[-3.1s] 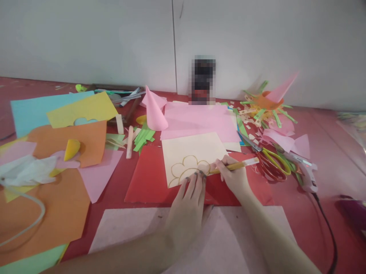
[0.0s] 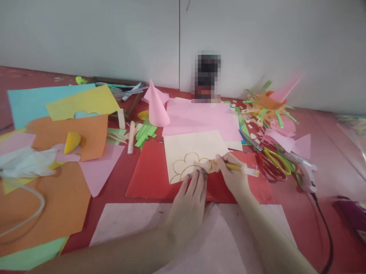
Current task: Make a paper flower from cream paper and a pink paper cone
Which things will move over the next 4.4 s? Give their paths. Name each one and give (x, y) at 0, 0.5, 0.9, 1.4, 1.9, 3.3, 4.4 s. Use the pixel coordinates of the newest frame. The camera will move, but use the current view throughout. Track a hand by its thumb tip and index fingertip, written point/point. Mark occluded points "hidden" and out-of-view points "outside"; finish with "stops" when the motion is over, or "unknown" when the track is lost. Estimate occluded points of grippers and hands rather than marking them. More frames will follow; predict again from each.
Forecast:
yellow marker pen: (236, 167) (237, 168) (237, 167) (237, 169) (236, 171) (235, 171) (235, 183)
left hand: (213, 200)/(206, 176) (213, 201)/(206, 177) (213, 201)/(206, 177) (212, 201)/(206, 177) (212, 200)/(206, 177) (212, 201)/(206, 177) (213, 196)/(212, 185)
right hand: (218, 157)/(223, 170) (221, 158)/(230, 171) (221, 157)/(225, 171) (221, 158)/(230, 172) (220, 161)/(231, 174) (217, 164)/(226, 176) (225, 167)/(214, 163)

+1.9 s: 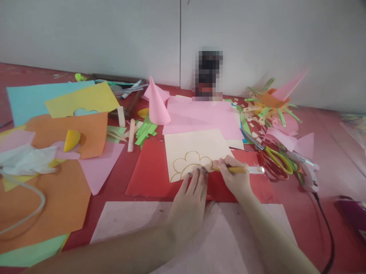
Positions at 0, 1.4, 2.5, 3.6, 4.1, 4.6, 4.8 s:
yellow marker pen: (238, 170) (236, 170) (231, 176) (129, 147) stops
scissors with red and yellow handles: (268, 153) (268, 153) (268, 153) (262, 149) (260, 148) (245, 144) (238, 143)
left hand: (213, 199)/(207, 176) (212, 200)/(206, 176) (214, 195)/(212, 184) (173, 149)/(172, 148) (180, 148)/(182, 148) (171, 140)/(165, 136) (163, 140)/(158, 140)
right hand: (221, 160)/(232, 173) (218, 163)/(227, 175) (226, 166)/(215, 161) (273, 160)/(271, 151) (264, 159)/(266, 152) (239, 154)/(241, 152) (235, 156)/(238, 153)

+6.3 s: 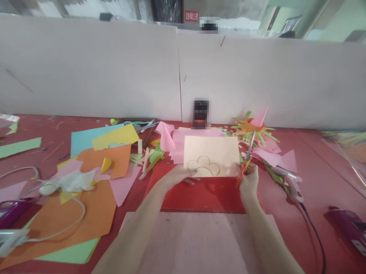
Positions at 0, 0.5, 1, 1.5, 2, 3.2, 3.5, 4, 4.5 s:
cream paper with flower outline: (211, 156) (201, 138) (211, 148) (184, 122) (185, 124) (198, 127) (200, 126) stops
scissors with red and yellow handles: (247, 160) (249, 163) (241, 164) (223, 165) (216, 165) (219, 164) stops
left hand: (198, 170)/(199, 170) (193, 159)/(194, 156) (201, 168)/(204, 166) (192, 145)/(193, 144) (196, 148)/(199, 147) (201, 153)/(203, 165) stops
right hand: (235, 167)/(244, 166) (236, 160)/(240, 163) (223, 163)/(229, 167) (214, 163)/(215, 170) (209, 165)/(210, 177) (212, 165)/(212, 175) stops

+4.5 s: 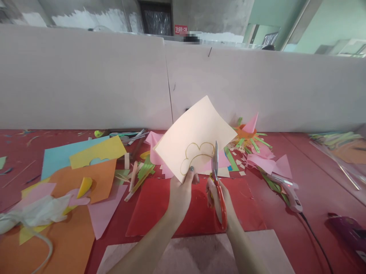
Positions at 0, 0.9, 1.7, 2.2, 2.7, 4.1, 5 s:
cream paper with flower outline: (196, 138) (196, 138) (195, 139) (195, 138) (194, 138) (207, 141) (201, 138)
left hand: (193, 167)/(195, 183) (193, 169)/(195, 183) (198, 170)/(199, 185) (196, 169)/(198, 185) (192, 167)/(196, 180) (191, 165)/(191, 178) (179, 158)/(181, 167)

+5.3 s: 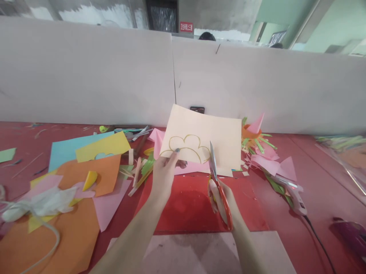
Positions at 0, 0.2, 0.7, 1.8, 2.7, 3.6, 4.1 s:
cream paper with flower outline: (203, 139) (200, 142) (195, 143) (198, 142) stops
left hand: (180, 152)/(184, 163) (191, 158)/(193, 163) (196, 162)/(200, 165) (196, 160)/(197, 165) (197, 161)/(198, 165) (193, 158)/(196, 159) (193, 158)/(196, 160)
right hand: (210, 181)/(214, 194) (208, 182)/(213, 195) (206, 183)/(211, 196) (206, 186)/(205, 194) (206, 185)/(208, 197) (205, 186)/(209, 199) (208, 188)/(204, 197)

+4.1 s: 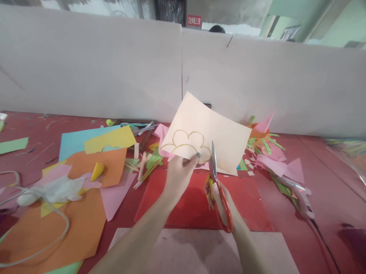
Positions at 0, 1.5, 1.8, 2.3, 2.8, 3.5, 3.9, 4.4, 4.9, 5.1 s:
cream paper with flower outline: (206, 136) (208, 137) (208, 137) (208, 137) (209, 138) (196, 130) (204, 131) (211, 139) stops
left hand: (199, 155)/(201, 156) (201, 157)/(203, 157) (200, 156)/(202, 157) (197, 154)/(199, 154) (194, 154)/(197, 151) (189, 150)/(190, 152) (193, 152)/(194, 149) (199, 157)/(201, 154) (196, 156)/(199, 155) (196, 155)/(199, 155)

